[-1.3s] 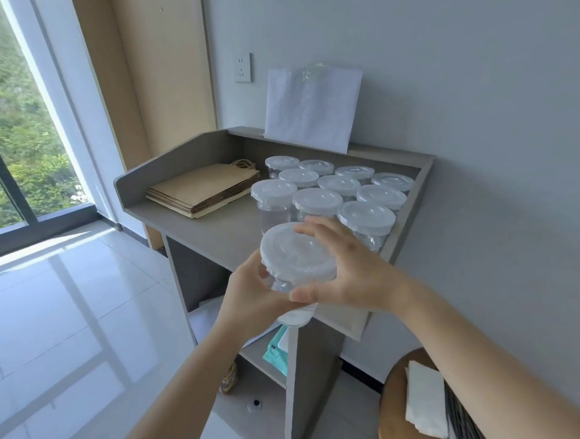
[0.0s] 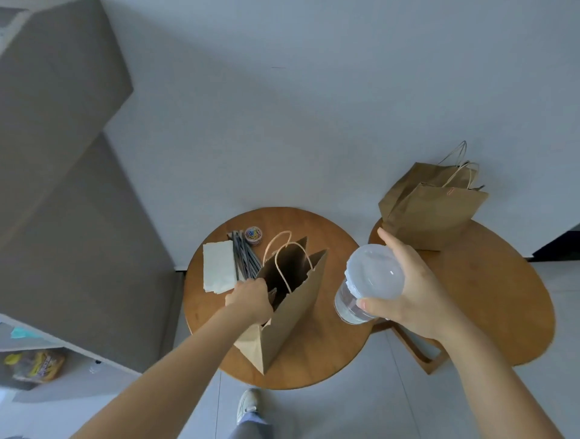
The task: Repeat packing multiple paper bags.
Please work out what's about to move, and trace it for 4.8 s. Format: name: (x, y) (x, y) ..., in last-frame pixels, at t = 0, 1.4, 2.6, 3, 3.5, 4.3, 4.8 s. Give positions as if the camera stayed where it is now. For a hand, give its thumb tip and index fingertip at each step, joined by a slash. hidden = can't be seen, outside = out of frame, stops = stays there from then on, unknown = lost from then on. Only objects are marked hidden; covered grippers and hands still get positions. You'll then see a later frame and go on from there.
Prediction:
clear lidded plastic cup: (368, 282) (286, 285) (285, 296) stops
white paper napkin: (218, 266) (218, 266) (218, 266) (218, 266) (218, 266) (222, 259) (213, 240)
wrapped black straw: hidden hidden hidden hidden (237, 258) (238, 249) (218, 235)
left hand: (263, 305)/(262, 294) (279, 308)/(260, 259) (227, 244)/(230, 243) (203, 272)/(204, 272) (215, 264)/(203, 259) (212, 255)/(213, 260) (208, 240)/(212, 237)
right hand: (359, 306)/(373, 228) (283, 302)/(279, 259) (243, 202)/(242, 210) (243, 245)/(239, 251) (240, 273)/(240, 275) (234, 262)/(236, 264) (212, 248)/(218, 247)

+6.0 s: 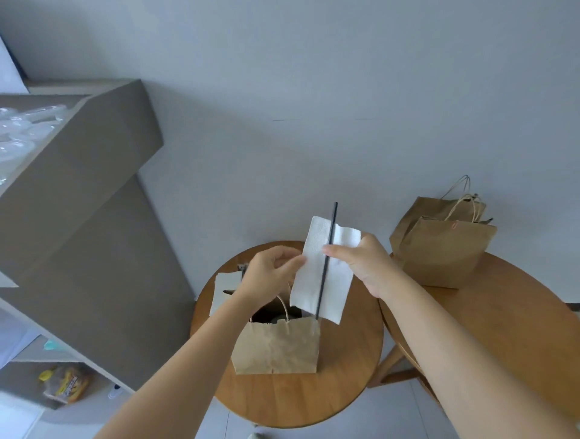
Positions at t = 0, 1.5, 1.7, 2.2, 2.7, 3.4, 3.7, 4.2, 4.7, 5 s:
white paper napkin: (324, 269) hidden hidden hidden hidden (256, 324) stops
yellow paper clip: hidden hidden hidden hidden hidden (271, 261) (273, 252) (280, 254) (288, 269) (278, 261)
left hand: (303, 257)/(304, 256) (227, 297)/(227, 277) (226, 265)/(228, 259) (248, 266)/(252, 268) (248, 275)/(252, 276) (255, 252)/(259, 255) (266, 239)/(269, 235) (249, 249)/(252, 254) (256, 264)/(258, 266) (263, 261)/(266, 263)
right hand: (320, 246)/(326, 240) (312, 244)/(305, 246) (294, 239)/(288, 242) (267, 258)/(265, 262) (266, 263)/(266, 268) (266, 244)/(265, 243) (267, 238)/(265, 237) (274, 240)/(272, 240) (279, 250)/(277, 248) (273, 249)/(270, 245)

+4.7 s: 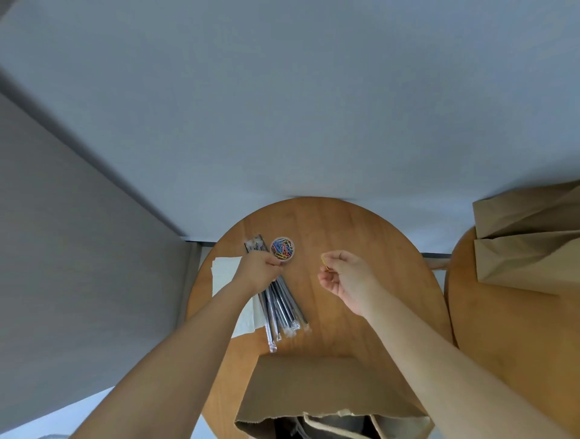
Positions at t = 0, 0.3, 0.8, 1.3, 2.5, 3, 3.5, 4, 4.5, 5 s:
brown paper bag with handles: (326, 398) (326, 398) (316, 392) (317, 379) (320, 387) (313, 387) (312, 388) (327, 385) (476, 418) (560, 339)
yellow paper clip: (324, 265) (314, 258) (345, 289) (342, 346) hidden hidden outside stops
left hand: (278, 268)/(280, 265) (302, 310)/(305, 306) outside/(324, 432) outside/(328, 432) (331, 431)/(333, 410) (327, 431)/(331, 424) (318, 431)/(315, 396) outside outside outside
right hand: (323, 261)/(319, 260) (326, 302)/(319, 292) outside outside (354, 433)/(340, 417) outside outside outside outside outside

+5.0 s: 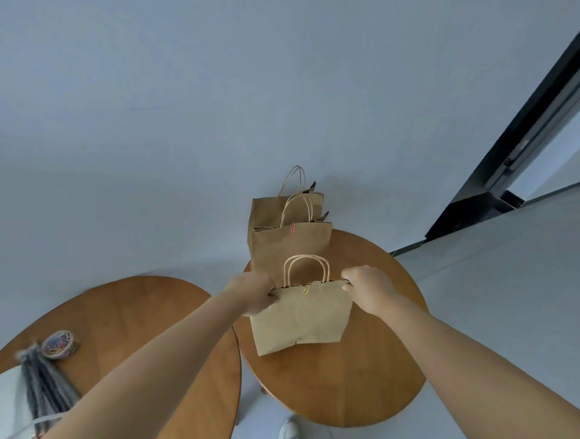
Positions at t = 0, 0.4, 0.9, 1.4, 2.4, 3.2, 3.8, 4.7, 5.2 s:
brown paper bag with handles: (301, 315) (300, 296) (300, 297) (294, 298) hidden hidden hidden hidden hidden
left hand: (270, 290)/(260, 297) (275, 266)/(267, 275) (270, 267)/(269, 277) (220, 294)/(226, 280) unknown
right hand: (345, 279)/(356, 288) (342, 253)/(345, 259) (340, 256)/(339, 261) (312, 284)/(314, 279) unknown

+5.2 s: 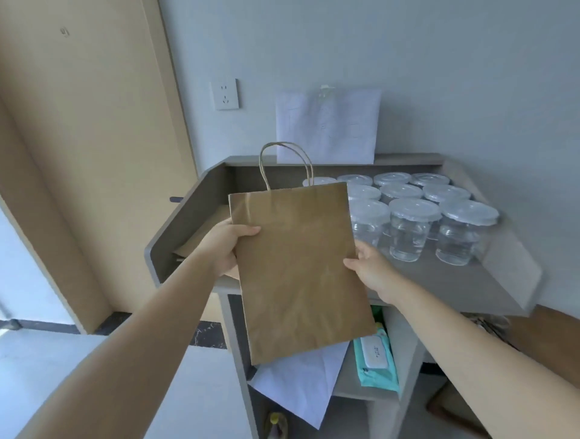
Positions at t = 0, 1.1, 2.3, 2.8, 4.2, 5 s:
brown paper bag with handles: (299, 270) outside outside outside hidden hidden
clear lidded plastic cup: (368, 223) (368, 223) (368, 223) (368, 223) (368, 223) (381, 244)
left hand: (260, 232)/(264, 218) outside outside outside (410, 250)/(389, 242) (399, 242)/(360, 234)
right hand: (342, 260)/(335, 246) outside outside outside (441, 232)/(431, 227) (429, 255)/(418, 240)

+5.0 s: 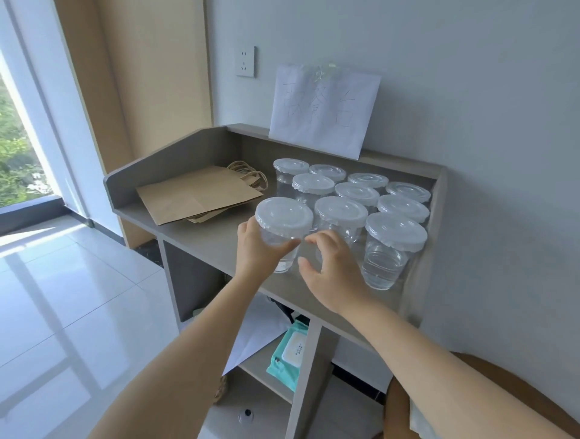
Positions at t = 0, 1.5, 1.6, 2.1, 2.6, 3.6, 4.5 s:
clear lidded plastic cup: (283, 233) outside outside outside outside outside hidden
left hand: (299, 237)/(269, 218) outside outside outside outside outside (430, 405)/(422, 406)
right hand: (301, 255)/(304, 238) outside outside outside outside outside (476, 424)/(478, 433)

